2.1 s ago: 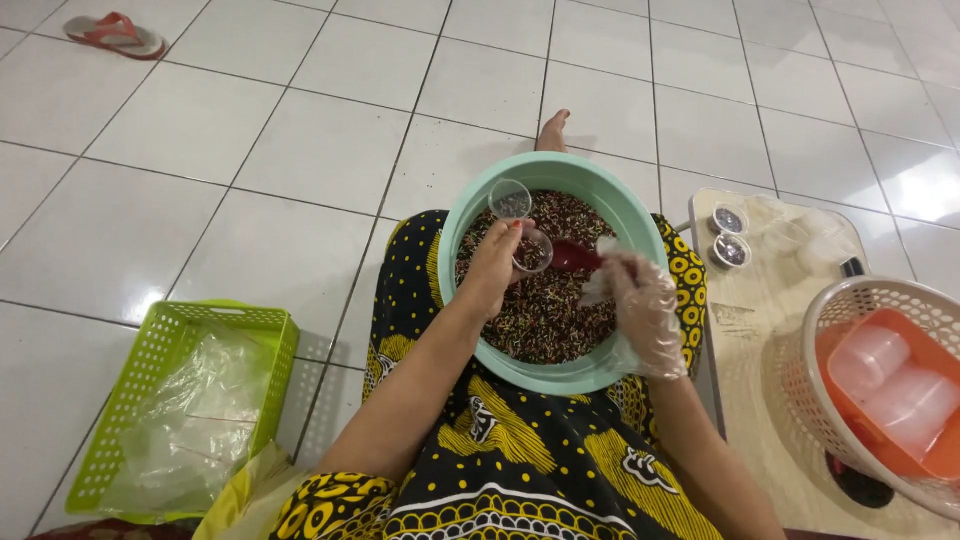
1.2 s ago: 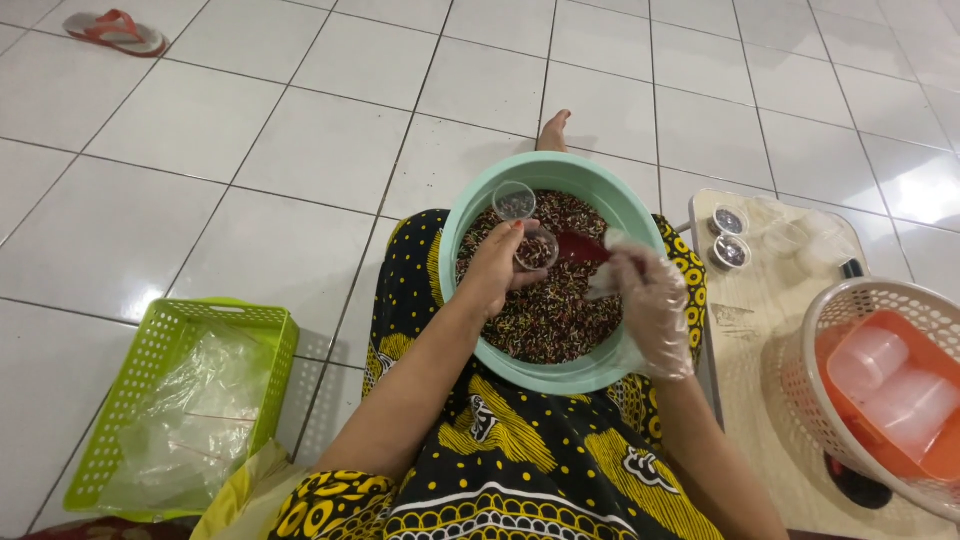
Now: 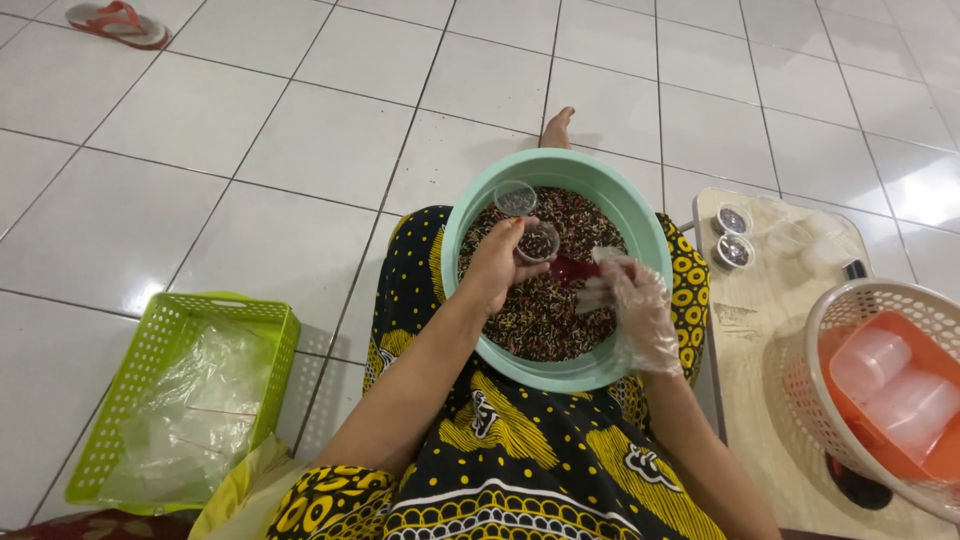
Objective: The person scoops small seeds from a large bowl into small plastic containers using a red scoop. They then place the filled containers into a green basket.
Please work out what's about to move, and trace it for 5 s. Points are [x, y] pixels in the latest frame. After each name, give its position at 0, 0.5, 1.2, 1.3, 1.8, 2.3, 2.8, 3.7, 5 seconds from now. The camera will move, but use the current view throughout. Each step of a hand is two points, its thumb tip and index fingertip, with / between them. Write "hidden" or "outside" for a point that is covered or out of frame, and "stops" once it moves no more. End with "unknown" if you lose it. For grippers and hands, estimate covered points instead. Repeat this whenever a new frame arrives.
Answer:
red scoop: [576, 270] [582, 232] [602, 234] [597, 231] [576, 271] [585, 233] [573, 271] stops
right hand: [601, 258]/[593, 262] [614, 255]/[610, 241] [649, 238]/[643, 239] [639, 242]/[627, 237] [599, 270]/[591, 267] [634, 244]/[626, 234] [594, 266]/[585, 264] [591, 264]/[588, 263] [608, 256]/[599, 256]

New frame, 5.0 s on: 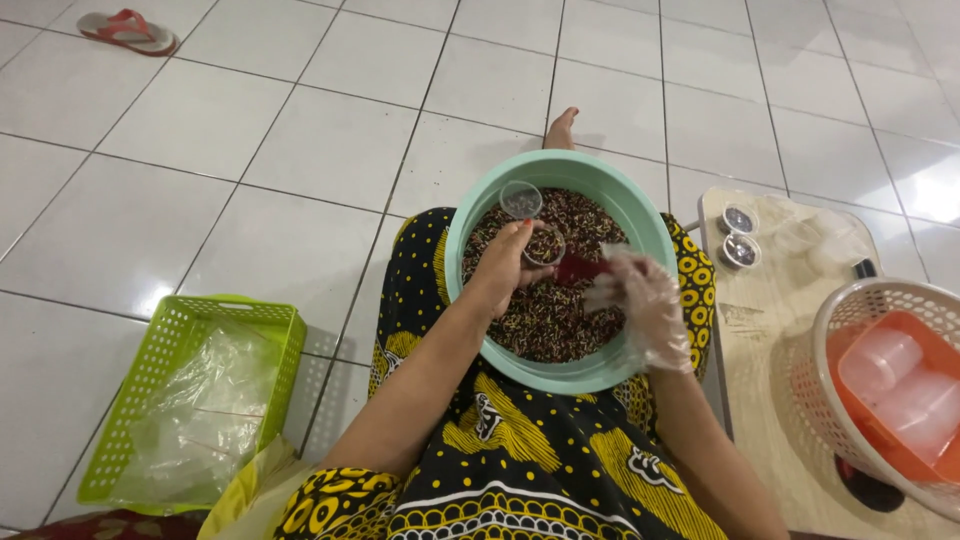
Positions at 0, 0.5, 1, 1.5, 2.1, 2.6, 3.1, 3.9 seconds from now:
red scoop: [581, 268] [576, 240] [576, 271] [598, 237] [581, 263] [601, 237] [587, 240] [591, 235]
right hand: [610, 258]/[601, 258] [605, 254]/[603, 243] [590, 265]/[585, 267] [653, 242]/[641, 240] [598, 267]/[594, 263] [649, 237]/[639, 237] [619, 255]/[612, 244] [635, 242]/[623, 237]

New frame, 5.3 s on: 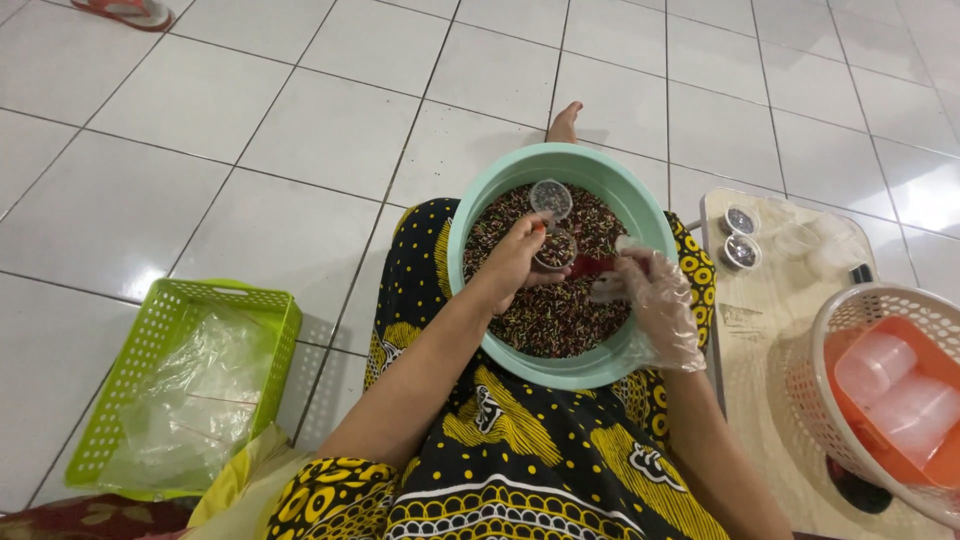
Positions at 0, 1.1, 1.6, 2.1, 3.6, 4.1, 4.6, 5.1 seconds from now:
small clear cup with hinged lid: [555, 249] [563, 255] [563, 267] [575, 268] [535, 240] [535, 240] [551, 253] [562, 263]
red scoop: [591, 267] hidden hidden hidden [574, 269] [578, 265] [580, 236] [597, 283]
left hand: [538, 232]/[549, 220] [561, 227]/[557, 241] [558, 244]/[561, 250] [564, 235]/[558, 245] [529, 225]/[534, 222] [529, 226]/[532, 221] [542, 231]/[547, 233] [551, 221]/[578, 254]
right hand: [609, 253]/[605, 250] [574, 266]/[572, 249] [560, 260]/[564, 252] [586, 260]/[583, 259] [592, 280]/[595, 273] [593, 274]/[593, 274] [623, 266]/[614, 257] [601, 261]/[597, 248]

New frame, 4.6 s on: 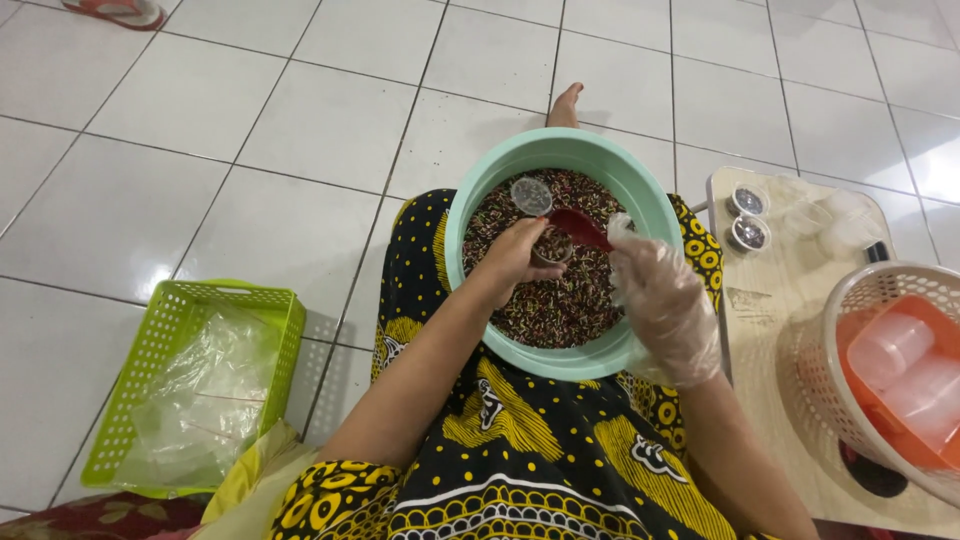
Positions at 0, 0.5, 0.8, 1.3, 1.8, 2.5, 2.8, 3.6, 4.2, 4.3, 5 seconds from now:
small clear cup with hinged lid: [552, 246] [564, 256] [569, 265] [559, 271] [562, 256] [574, 249] [577, 254] [573, 246] [567, 245] [569, 245] [577, 249]
red scoop: [581, 229] [606, 258] stops
left hand: [542, 223]/[548, 224] [550, 214]/[580, 246] [552, 211]/[575, 251] [546, 201]/[589, 247] [568, 215]/[590, 244] [568, 245]/[587, 224] [572, 247]/[585, 230] [560, 238]/[565, 229] [555, 229]/[557, 231] [556, 228]/[559, 229] [563, 232]/[564, 232]
right hand: [626, 259]/[616, 250] [604, 254]/[599, 240] [593, 223]/[588, 203] [598, 251]/[587, 252] [598, 264]/[584, 251] [587, 246]/[578, 235] [587, 246]/[575, 245] [555, 257]/[561, 232] [549, 267]/[560, 226] [562, 269]/[580, 232] [557, 267]/[577, 230]

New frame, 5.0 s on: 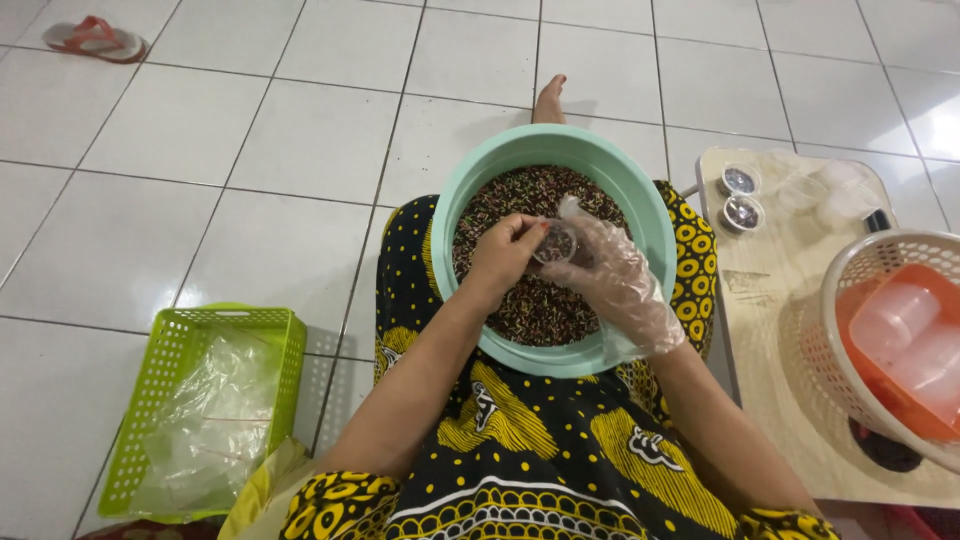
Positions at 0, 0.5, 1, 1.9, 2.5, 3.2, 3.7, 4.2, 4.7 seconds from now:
small clear cup with hinged lid: [555, 243] [638, 224] [755, 182] [739, 183] [748, 171] stops
green perforated basket: [206, 413] [206, 413] [206, 413] [206, 413] [206, 413] [206, 413] [245, 363] [298, 319] [295, 327]
left hand: [542, 227]/[544, 226] [552, 228]/[555, 224] [547, 243]/[558, 238] [546, 250]/[554, 244] [525, 218]/[532, 206] [318, 273]/[275, 271] [322, 293]/[322, 295] [379, 245]/[369, 255] [357, 202]/[359, 215]
right hand: [533, 264]/[554, 224] [583, 227]/[607, 200] [719, 190]/[758, 173] [718, 197]/[766, 176] [676, 215]/[677, 211] [662, 241]/[659, 241] [658, 234]/[656, 229] [647, 228]/[657, 220] [633, 235]/[647, 221]

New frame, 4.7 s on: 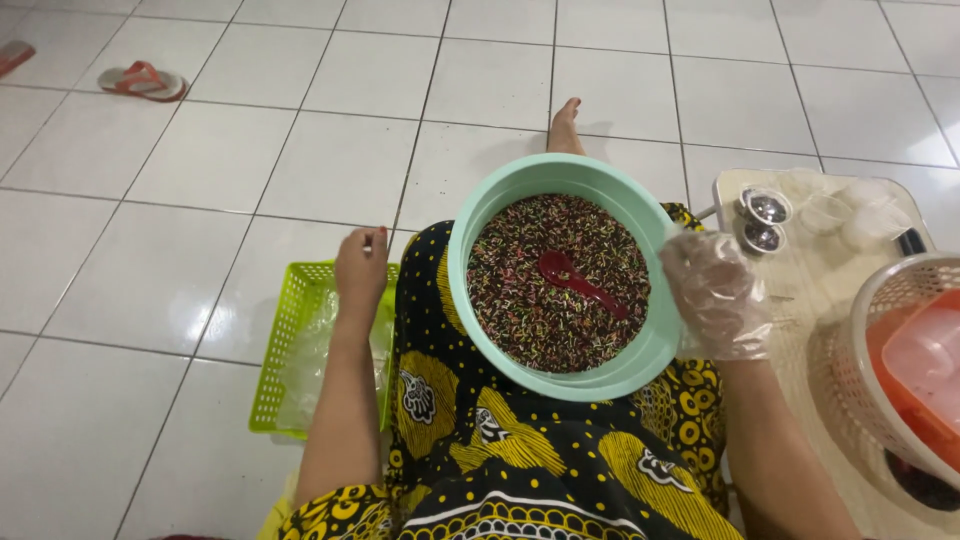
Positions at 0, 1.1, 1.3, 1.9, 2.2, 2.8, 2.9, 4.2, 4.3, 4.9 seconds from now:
small clear zip bag: hidden hidden hidden hidden hidden hidden hidden [576, 240] [575, 240] [558, 233]
large mint green bowl of seeds: [567, 278] [571, 273] [571, 273] [571, 273] [567, 263] [560, 266] [561, 267] [551, 290] stops
left hand: [380, 232]/[383, 244] [354, 316]/[344, 297] [368, 330]/[368, 315] [340, 300]/[337, 302] [356, 304]/[342, 304] [337, 276]/[332, 281] [333, 274]/[334, 279] [521, 241]/[531, 234] [525, 241]/[531, 239] [577, 260]/[557, 276]
right hand: [652, 260]/[666, 246] [594, 310]/[596, 291] [600, 306]/[597, 291] [635, 264]/[654, 254] [643, 232]/[659, 226] [663, 247]/[683, 254] [648, 246]/[688, 242] [631, 230]/[626, 230] [645, 222]/[655, 210] [578, 265]/[582, 263]

